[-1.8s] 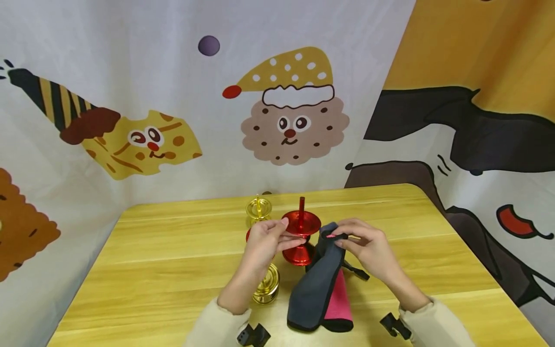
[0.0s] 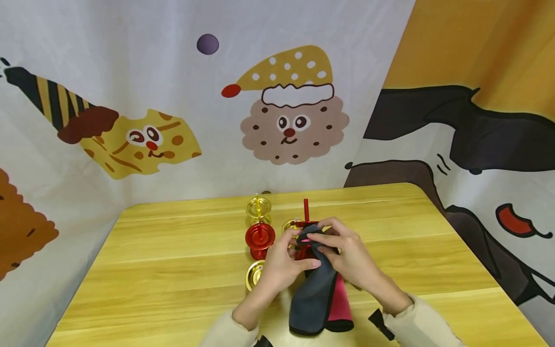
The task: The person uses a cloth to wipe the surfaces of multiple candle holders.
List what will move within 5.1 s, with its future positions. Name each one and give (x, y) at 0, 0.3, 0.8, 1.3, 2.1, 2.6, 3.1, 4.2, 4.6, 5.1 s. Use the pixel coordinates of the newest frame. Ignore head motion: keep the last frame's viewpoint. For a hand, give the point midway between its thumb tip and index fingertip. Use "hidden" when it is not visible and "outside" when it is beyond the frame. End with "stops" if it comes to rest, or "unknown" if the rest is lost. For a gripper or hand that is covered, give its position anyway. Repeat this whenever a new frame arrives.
red metallic candle holder: (306, 242) (307, 238) (305, 242) (308, 239) (309, 240) (309, 241) (305, 243) (308, 248) (282, 228) (223, 232)
gray and pink cloth: (318, 284) (323, 287) (319, 287) (321, 287) (321, 288) (324, 289) (320, 289) (322, 292) (331, 276) (345, 269)
left hand: (314, 247) (307, 244) (309, 243) (315, 244) (310, 246) (308, 245) (313, 248) (298, 232) (269, 219) (212, 230)
right hand: (317, 243) (323, 236) (318, 240) (325, 239) (326, 241) (325, 239) (320, 244) (328, 247) (346, 234) (367, 226)

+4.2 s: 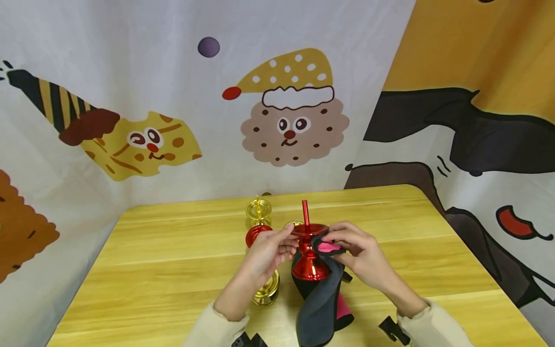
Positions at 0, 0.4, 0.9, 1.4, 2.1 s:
red metallic candle holder: (309, 250) (282, 229) (223, 233) (227, 248) (229, 249)
gray and pink cloth: (323, 294) (331, 278) (345, 271) (347, 265) (339, 246)
left hand: (299, 234) (269, 221) (212, 231) (216, 247) (219, 246)
right hand: (329, 249) (346, 236) (367, 228) (368, 220) (343, 225)

